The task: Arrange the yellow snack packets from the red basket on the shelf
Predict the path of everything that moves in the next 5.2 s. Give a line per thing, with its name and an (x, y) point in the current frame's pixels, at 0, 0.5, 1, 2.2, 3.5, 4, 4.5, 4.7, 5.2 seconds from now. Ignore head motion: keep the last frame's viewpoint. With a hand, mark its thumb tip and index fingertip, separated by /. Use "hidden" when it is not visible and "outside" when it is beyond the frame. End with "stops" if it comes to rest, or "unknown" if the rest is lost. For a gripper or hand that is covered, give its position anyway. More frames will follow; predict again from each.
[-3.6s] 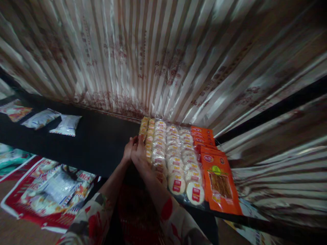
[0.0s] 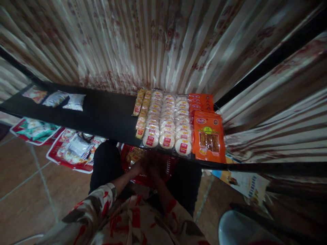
yellow snack packet with red label: hidden hidden (140, 160) (138, 165) (138, 164) (136, 161) (134, 158) (133, 158) (130, 155)
left hand: (146, 165)/(149, 164) (141, 163)/(143, 158) (139, 159)/(140, 157) (136, 156)/(138, 161) (136, 155)/(140, 165) (129, 151)/(133, 158) (132, 152)/(133, 156) (132, 153)/(130, 158) (130, 149)/(131, 153)

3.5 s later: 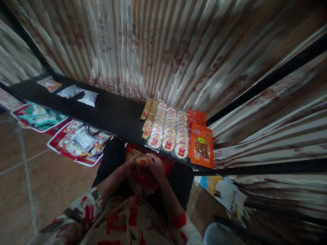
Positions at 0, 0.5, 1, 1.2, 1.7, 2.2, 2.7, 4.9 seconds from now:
yellow snack packet with red label: (142, 161) (141, 158) (140, 155) (139, 155) (137, 152) (137, 136) (136, 131) (144, 119)
left hand: (140, 153)/(142, 162) (135, 149)/(139, 155) (138, 149)/(138, 153) (140, 149)/(136, 154) (139, 145)/(137, 151) (136, 133)/(135, 134) (133, 133)/(134, 129) (142, 121)/(143, 118)
right hand: (148, 154)/(144, 158) (148, 155)/(143, 158) (146, 154)/(141, 155) (145, 155)/(140, 156) (141, 152)/(138, 151) (138, 142)/(136, 137) (137, 139)/(136, 131) (138, 123)/(141, 118)

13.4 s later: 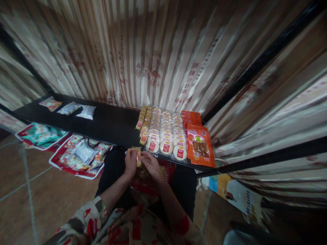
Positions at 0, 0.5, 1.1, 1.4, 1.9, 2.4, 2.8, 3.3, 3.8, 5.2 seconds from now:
yellow snack packet with red label: (138, 157) (137, 155) (136, 150) (135, 148) (133, 148) (132, 147) (132, 147) (134, 148) (137, 146) (136, 149)
left hand: (136, 150)/(137, 152) (134, 148)/(136, 150) (130, 147)/(135, 147) (132, 146)/(135, 149) (129, 147)/(132, 150) (128, 145)/(130, 148) (130, 146)/(132, 148) (132, 146)/(133, 148) (135, 147)/(135, 149) unknown
right hand: (141, 159)/(140, 154) (138, 157)/(139, 152) (138, 152)/(139, 149) (138, 150)/(138, 147) (137, 149)/(136, 147) (134, 149)/(135, 145) (133, 150)/(134, 148) (134, 150)/(136, 149) (137, 150)/(139, 147) (141, 151)/(138, 148)

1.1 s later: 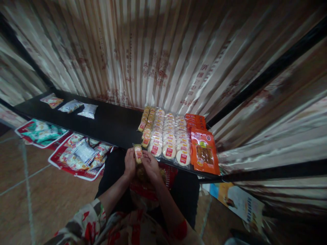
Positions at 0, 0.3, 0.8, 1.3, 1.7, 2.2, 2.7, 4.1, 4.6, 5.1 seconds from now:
yellow snack packet with red label: (138, 154) (137, 152) (135, 150) (134, 150) (133, 150) (136, 151) (139, 149) (138, 152) (135, 151) (133, 147)
right hand: (140, 156)/(141, 152) (140, 154)/(140, 150) (139, 152)/(138, 150) (136, 152)/(137, 148) (135, 154)/(136, 151) (136, 153)/(138, 152) (139, 154)/(141, 151) (143, 155)/(140, 151) (139, 154)/(137, 150) (136, 151)/(134, 148)

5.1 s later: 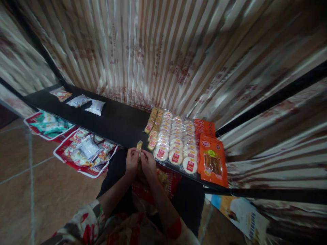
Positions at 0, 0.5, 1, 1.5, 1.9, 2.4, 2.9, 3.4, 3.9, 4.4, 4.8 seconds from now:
yellow snack packet with red label: (139, 149) (139, 147) (138, 145) (140, 142) (141, 137) (142, 135) (145, 132) (147, 130) stops
left hand: (138, 150)/(137, 150) (136, 150)/(136, 149) (135, 152)/(134, 147) (135, 147)/(136, 143) (136, 140)/(137, 138) (138, 137)/(139, 136) (139, 134)/(142, 133) (141, 133)/(145, 133) (141, 134)/(146, 134) (140, 133)/(145, 133) (144, 134)/(146, 129)
right hand: (142, 153)/(140, 151) (138, 153)/(138, 150) (139, 151)/(139, 148) (141, 148)/(140, 143) (140, 144)/(143, 137) (141, 143)/(144, 136) (142, 141)/(145, 134) (143, 142)/(145, 134) (144, 141)/(146, 133) stops

